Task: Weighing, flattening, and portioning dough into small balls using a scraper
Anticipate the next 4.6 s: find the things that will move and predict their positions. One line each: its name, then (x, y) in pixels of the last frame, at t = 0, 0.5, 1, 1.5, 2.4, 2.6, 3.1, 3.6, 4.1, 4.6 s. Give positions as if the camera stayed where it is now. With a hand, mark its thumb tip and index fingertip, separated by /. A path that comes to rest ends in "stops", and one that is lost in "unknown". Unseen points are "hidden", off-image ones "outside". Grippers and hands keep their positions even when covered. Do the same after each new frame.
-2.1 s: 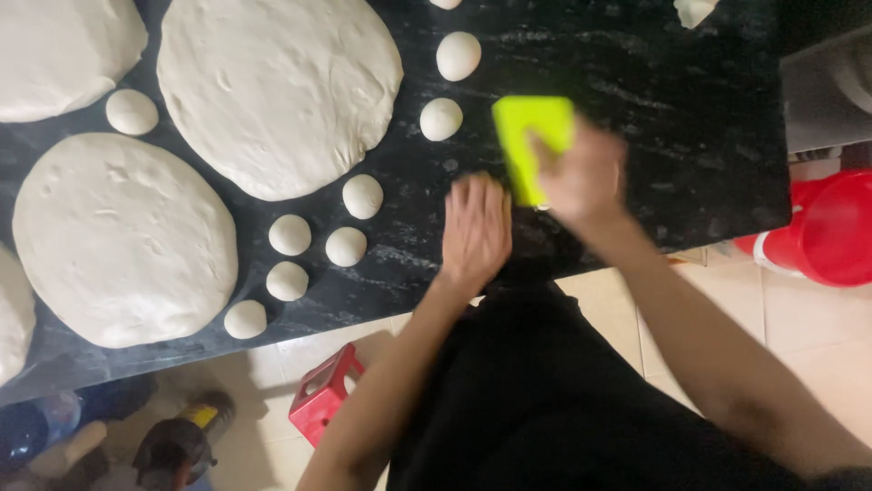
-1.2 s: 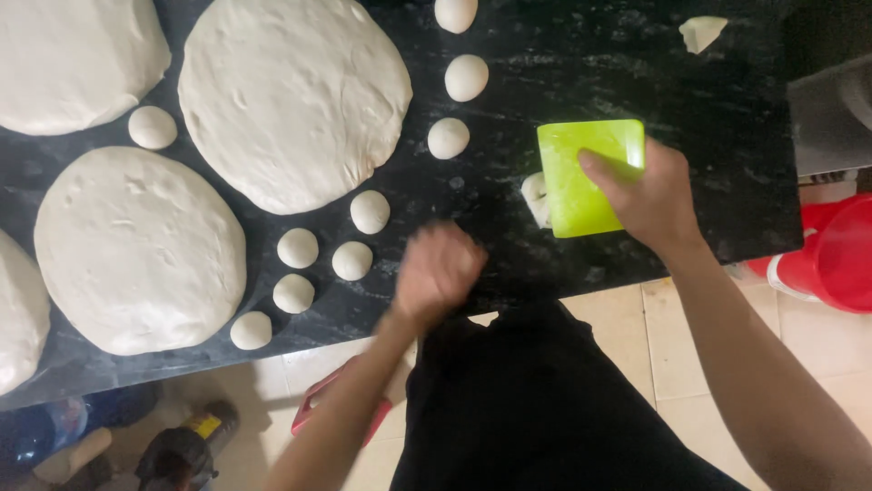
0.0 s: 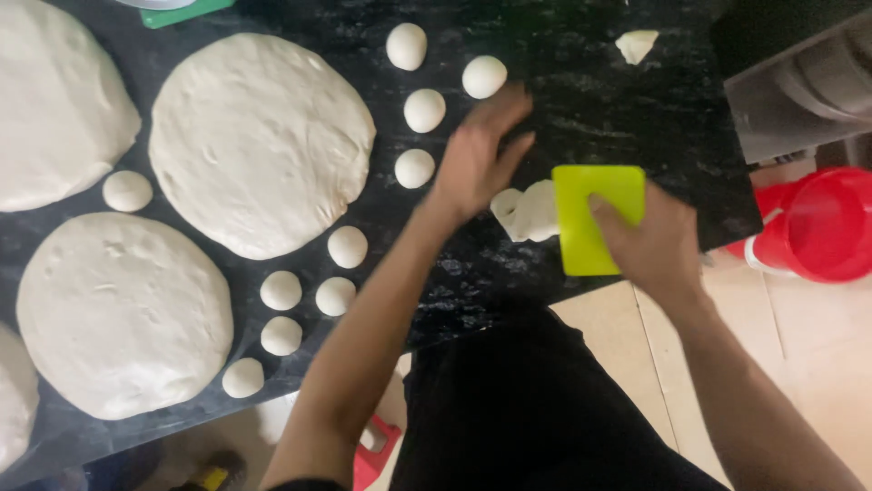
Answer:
lime green dough scraper: (597, 218) (539, 209) (573, 164) (581, 181) (523, 233) (502, 229) (569, 166) (628, 179) (565, 201) (600, 171)
cut lump of dough: (527, 211) (499, 207) (542, 194) (542, 194) (542, 194) (542, 194) (542, 194) (542, 194) (540, 207) (549, 200)
small dough ball: hidden hidden hidden hidden hidden (468, 246) (483, 188) (500, 119) stops
left hand: (529, 138)/(529, 95) (521, 218)/(519, 187) (492, 280)/(485, 261) (487, 226)/(466, 211) (528, 258)/(515, 244) (486, 241)/(471, 231) (513, 217)/(500, 224) (521, 153)/(509, 102) (549, 211)/(541, 178) (511, 268)/(495, 263)
right hand: (595, 192)/(607, 192) (538, 199)/(556, 196) (569, 139)/(587, 137) (573, 155)/(598, 165) (521, 232)/(540, 221) (498, 213)/(520, 210) (555, 150)/(589, 158) (615, 160)/(643, 171) (563, 189)/(580, 179) (598, 149)/(615, 150)

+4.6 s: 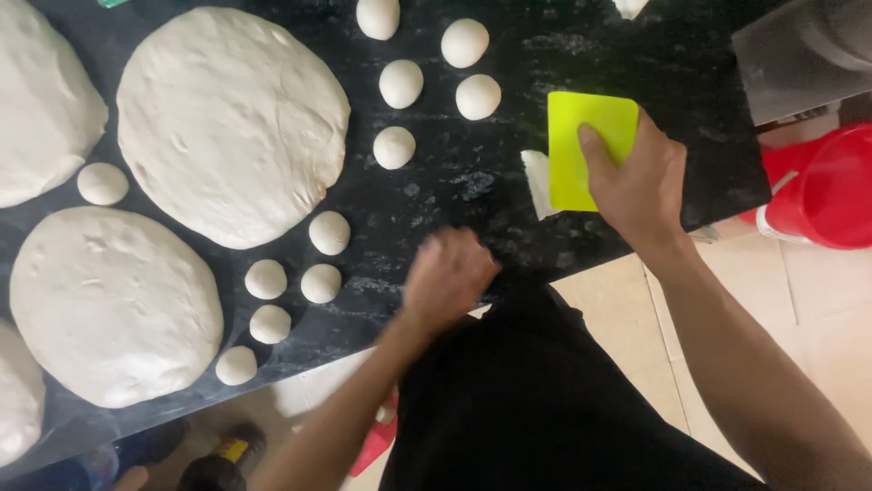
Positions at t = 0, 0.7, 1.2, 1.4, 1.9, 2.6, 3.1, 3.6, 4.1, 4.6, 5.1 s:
lime green dough scraper: (590, 151) (590, 157) (591, 160) (591, 155) (646, 163) (555, 186) (622, 151) (636, 145) (617, 155) (631, 155) (663, 157)
cut lump of dough: (537, 183) (537, 183) (537, 183) (537, 183) (537, 183) (535, 201) (563, 182) stops
small dough ball: hidden hidden hidden (479, 230) outside outside stops
small dough ball: hidden hidden hidden hidden hidden hidden hidden hidden (495, 228) (451, 206) (450, 183)
left hand: (500, 256)/(485, 251) (512, 217)/(495, 213) (480, 166)/(462, 167) (498, 225)/(481, 225) outside (545, 199)/(539, 167) (498, 217)/(479, 203) (524, 162)/(503, 159) (523, 198)/(497, 205) (482, 213)/(453, 176) (516, 39)/(509, 8)
right hand: (587, 128)/(606, 127) (576, 126)/(606, 137) (572, 130)/(608, 145) (573, 133)/(609, 140) (641, 145)/(659, 142) (554, 172)/(574, 164) (619, 125)/(637, 132) (626, 119)/(649, 133) (602, 120)/(635, 137) (610, 121)/(643, 142) (658, 135)/(669, 136)

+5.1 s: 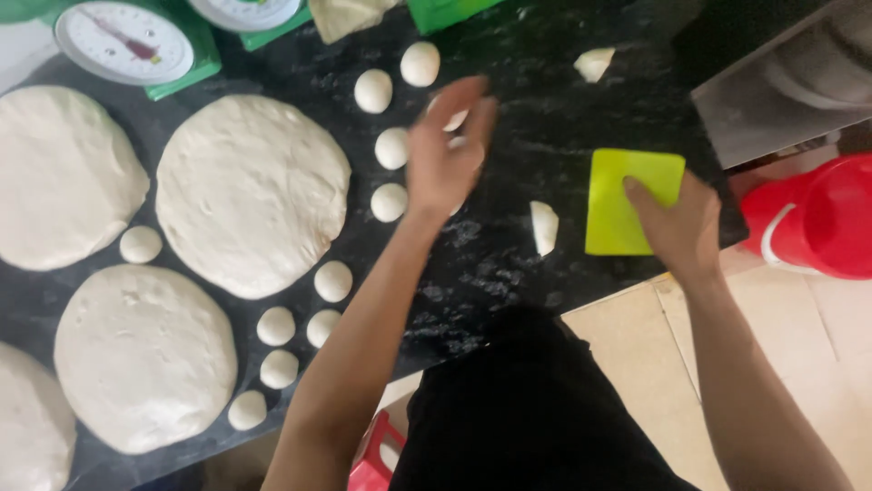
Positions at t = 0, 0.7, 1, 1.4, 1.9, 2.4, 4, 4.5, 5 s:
lime green dough scraper: (632, 202) (568, 210) (632, 98) (640, 169) (612, 196) (606, 175) stops
cut lump of dough: (544, 226) (533, 194) (593, 58) (554, 188) (559, 236) (548, 207) hidden hidden hidden
small dough ball: (464, 156) (464, 156) (464, 156) (464, 156) (464, 156) (464, 156) (486, 212) hidden hidden
small dough ball: (445, 230) (443, 201) (443, 201) (443, 201) (443, 201) (443, 201) (235, 453) outside outside
left hand: (486, 109)/(481, 84) (536, 195)/(537, 169) (601, 56)/(600, 31) (582, 229)/(583, 175) (556, 247)/(565, 225) (559, 213)/(531, 180) (233, 452)/(237, 420) outside outside
right hand: (631, 182)/(644, 181) (572, 188)/(588, 178) (640, 79)/(658, 75) (648, 141)/(658, 149) (603, 180)/(623, 181) (543, 236)/(566, 182) (470, 222)/(487, 185) unknown

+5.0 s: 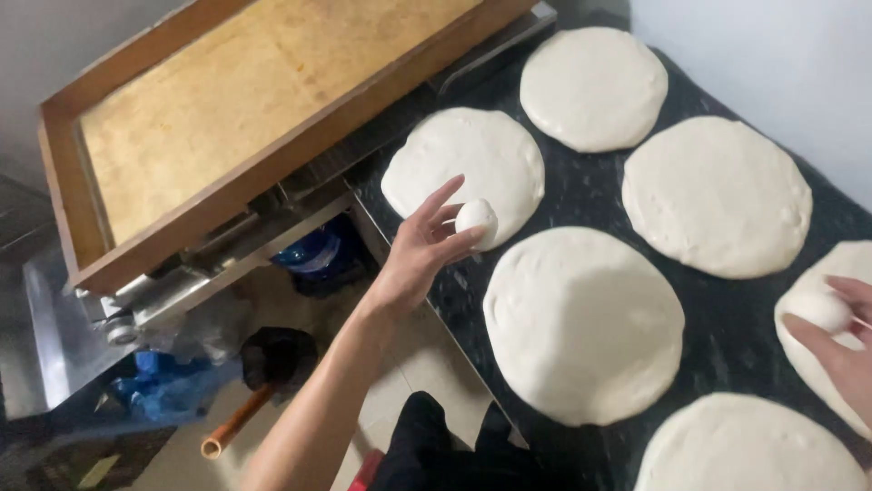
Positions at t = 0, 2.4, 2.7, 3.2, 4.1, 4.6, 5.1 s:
small dough ball: (476, 222) hidden hidden hidden (500, 0) stops
small dough ball: outside outside outside outside outside (478, 14) (478, 14)
small dough ball: outside outside outside (600, 386) (420, 10) (454, 36) hidden
left hand: (478, 232)/(473, 188) (614, 111)/(641, 91) outside outside outside (458, 35)/(456, 26) (485, 57)/(475, 58)

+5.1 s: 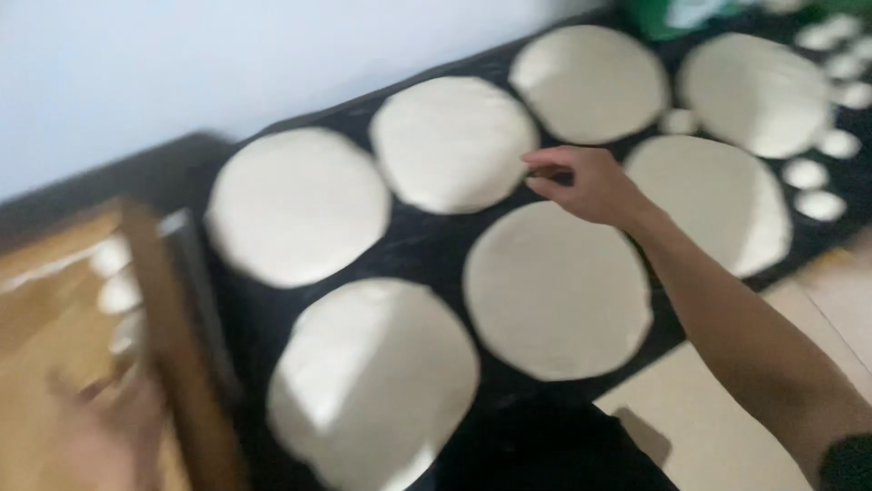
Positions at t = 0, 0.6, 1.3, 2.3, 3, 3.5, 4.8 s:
small dough ball: (820, 205) (801, 208) (806, 205) (176, 416) stops
small dough ball: (805, 173) (805, 173) (718, 182) outside (192, 457) hidden (194, 468)
small dough ball: (679, 123) (679, 123) (679, 123) (679, 123) (679, 123) (679, 123) (592, 218)
left hand: (203, 333)/(189, 345) (808, 183)/(801, 157) (745, 184)/(718, 163) (166, 480)/(136, 480) (219, 455)/(194, 429) (517, 200)/(470, 160) (590, 207)/(551, 204)
right hand: (535, 183)/(526, 160) (775, 208)/(795, 199) (789, 212)/(800, 190) (182, 426)/(164, 412) (428, 257)/(407, 238) (853, 86)/(846, 85) unknown

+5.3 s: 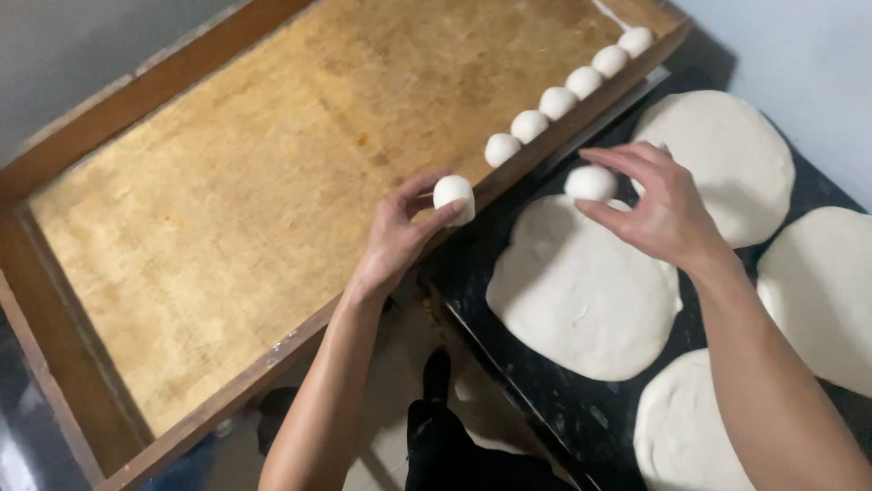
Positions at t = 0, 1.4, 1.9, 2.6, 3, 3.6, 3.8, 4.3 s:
small dough ball: (590, 185) hidden hidden hidden (476, 160) stops
small dough ball: outside outside outside outside (641, 307) (359, 219) (372, 226) (390, 225)
small dough ball: outside outside outside outside outside (410, 199) (421, 214) (422, 209)
left hand: (466, 207)/(453, 172) (614, 237)/(613, 212) outside outside (655, 315)/(631, 278) (365, 214)/(359, 200) (383, 222)/(374, 208) (412, 233)/(387, 199)
right hand: (585, 208)/(588, 161) outside outside outside (859, 349)/outside (413, 218)/(403, 190) (418, 221)/(414, 208) (504, 191)/(497, 165)

